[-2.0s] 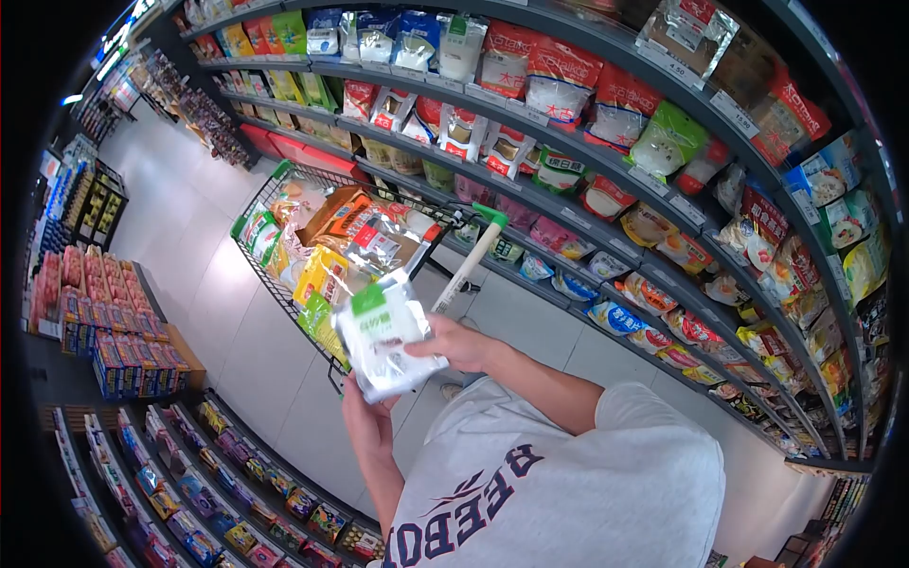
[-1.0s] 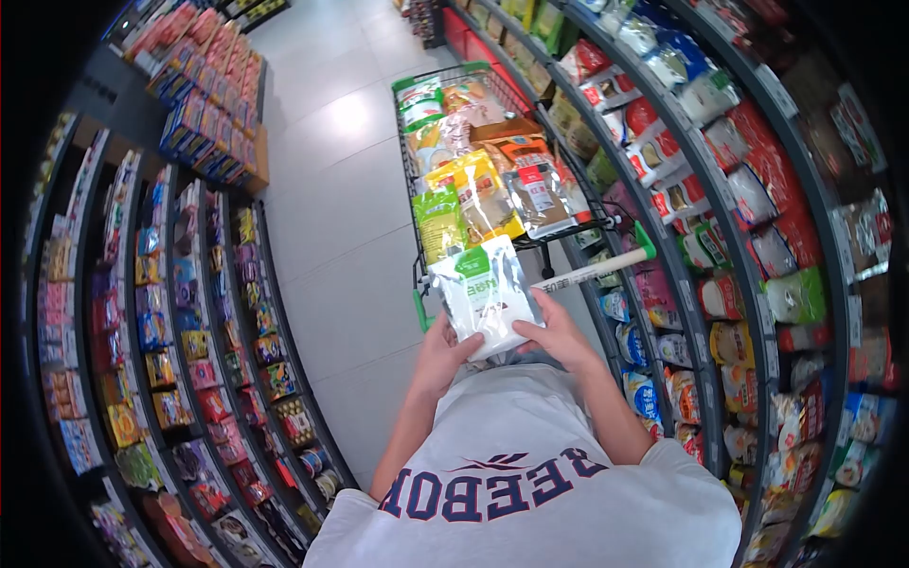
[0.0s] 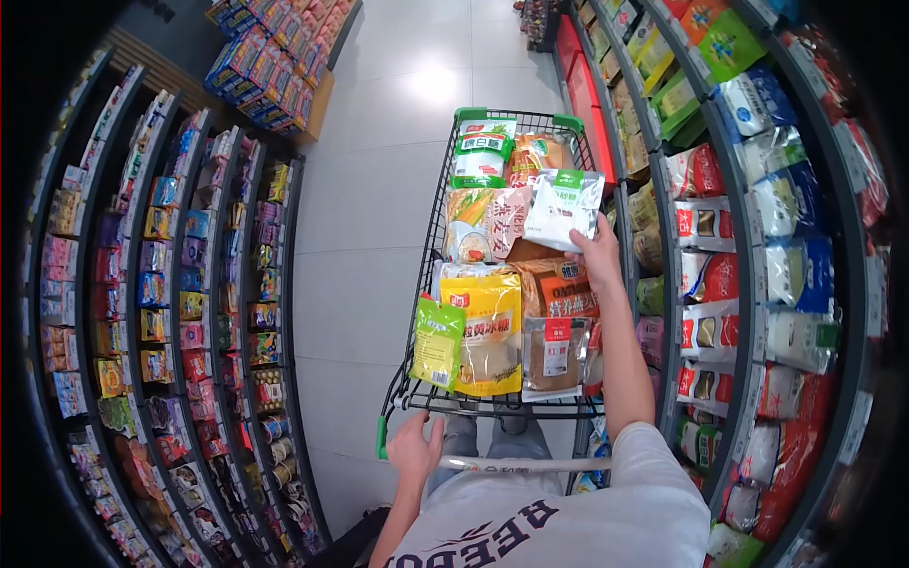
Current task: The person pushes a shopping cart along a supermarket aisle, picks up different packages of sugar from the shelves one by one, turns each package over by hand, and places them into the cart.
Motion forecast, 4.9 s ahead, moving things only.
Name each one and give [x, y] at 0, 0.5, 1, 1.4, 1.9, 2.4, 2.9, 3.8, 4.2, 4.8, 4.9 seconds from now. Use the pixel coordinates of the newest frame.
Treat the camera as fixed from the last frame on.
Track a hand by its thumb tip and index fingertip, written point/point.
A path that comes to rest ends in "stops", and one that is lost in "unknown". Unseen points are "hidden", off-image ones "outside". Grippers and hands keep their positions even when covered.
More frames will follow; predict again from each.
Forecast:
white sugar bag with green label: [562, 210] [534, 152] [510, 115] stops
red and white Taikoo sugar bag: [709, 329] [709, 329] [709, 329] [709, 329] [709, 329] [695, 336] [724, 335] [483, 403] [422, 444] [449, 465] [462, 494]
shopping cart with green trim: [508, 277] [505, 268] [507, 263] [510, 262] [500, 222] stops
left hand: [438, 421]/[426, 415] [434, 415]/[422, 410] [428, 399]/[418, 394] [429, 388]/[417, 383] [472, 390]/[465, 384] [526, 411]/[516, 401] [518, 412]/[515, 400] [406, 401]/[450, 398] [407, 456]/[413, 426] [405, 482]/[414, 463] [409, 485]/[420, 466]
right hand: [572, 232]/[582, 212] [549, 174]/[563, 163] [549, 177]/[558, 164] [643, 288]/[649, 280] [702, 348]/[705, 358] [692, 345]/[698, 354] [717, 372]/[729, 345] [496, 416]/[509, 387] [437, 479]/[450, 457] [459, 488]/[461, 466] [464, 495]/[462, 474]

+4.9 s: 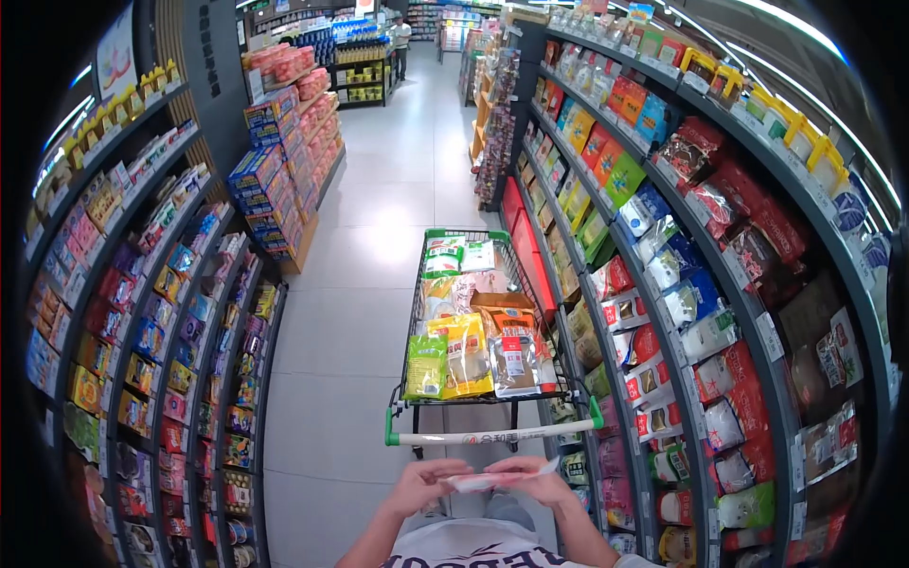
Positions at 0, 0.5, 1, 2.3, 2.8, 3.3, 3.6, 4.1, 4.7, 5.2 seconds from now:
red and white Taikoo sugar bag: [497, 480] [537, 434] [544, 386] [557, 404] [554, 399] [554, 393] [551, 395] [521, 408] [461, 438] [443, 432]
left hand: [453, 478]/[460, 462] [505, 441]/[509, 430] [526, 428]/[506, 388] [510, 448]/[494, 414] [500, 440]/[495, 428] [493, 432]/[486, 428] [490, 435]/[483, 428] [463, 442]/[455, 436] [412, 460]/[407, 455] [412, 465]/[406, 458]
right hand: [499, 481]/[494, 465] [546, 440]/[539, 425] [548, 406]/[545, 393] [559, 417]/[545, 408] [558, 413]/[545, 402] [557, 409]/[544, 398] [555, 411]/[541, 399] [534, 420]/[521, 405] [486, 444]/[475, 429] [470, 449]/[484, 428]

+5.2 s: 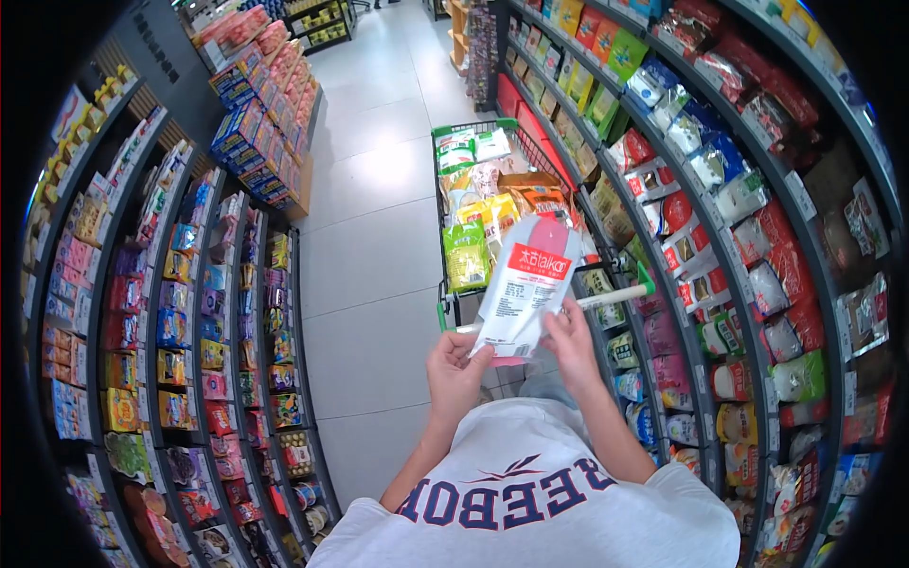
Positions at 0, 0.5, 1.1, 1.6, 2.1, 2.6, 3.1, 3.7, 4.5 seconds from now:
red and white Taikoo sugar bag: [527, 287] [528, 260] [555, 165] [532, 112] [499, 119] [520, 92] stops
shopping cart with green trim: [507, 213] [507, 213] [503, 212] [502, 214] [501, 215] [498, 211] [496, 201] [494, 186] [484, 185]
left hand: [488, 347]/[479, 341] [528, 353]/[531, 338] [498, 288]/[493, 284] [493, 287]/[489, 289] [492, 284]/[488, 284] [488, 277]/[485, 283] [487, 265]/[482, 274] [508, 239]/[495, 233] [509, 220]/[491, 228]
right hand: [545, 317]/[552, 295] [537, 325]/[543, 301] [567, 223]/[570, 210] [542, 145]/[542, 138] [508, 140]/[516, 140] [516, 140]/[518, 136] [607, 199]/[607, 196] [598, 212]/[601, 212] [588, 206]/[590, 205]

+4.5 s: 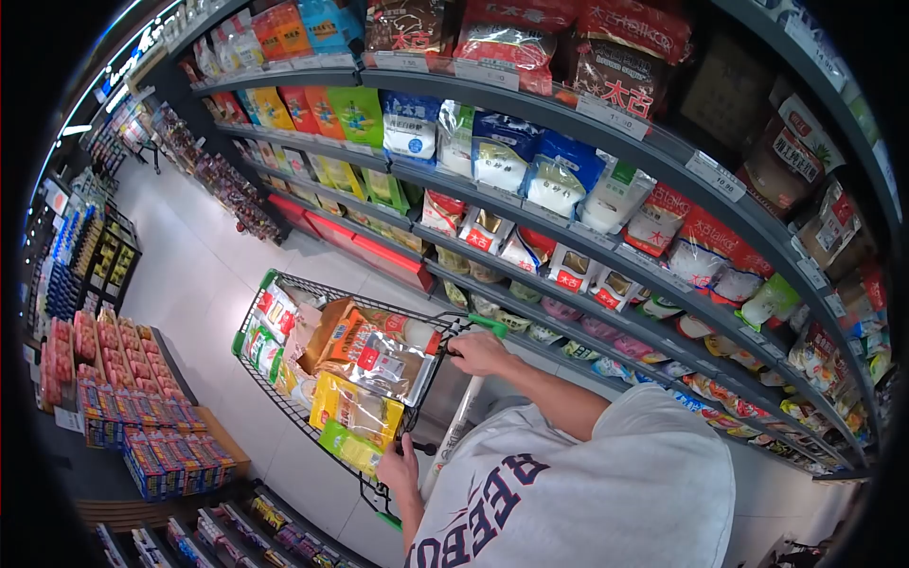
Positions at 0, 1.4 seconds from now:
right hand: [457, 359]/[457, 352] [589, 184]/[595, 185]

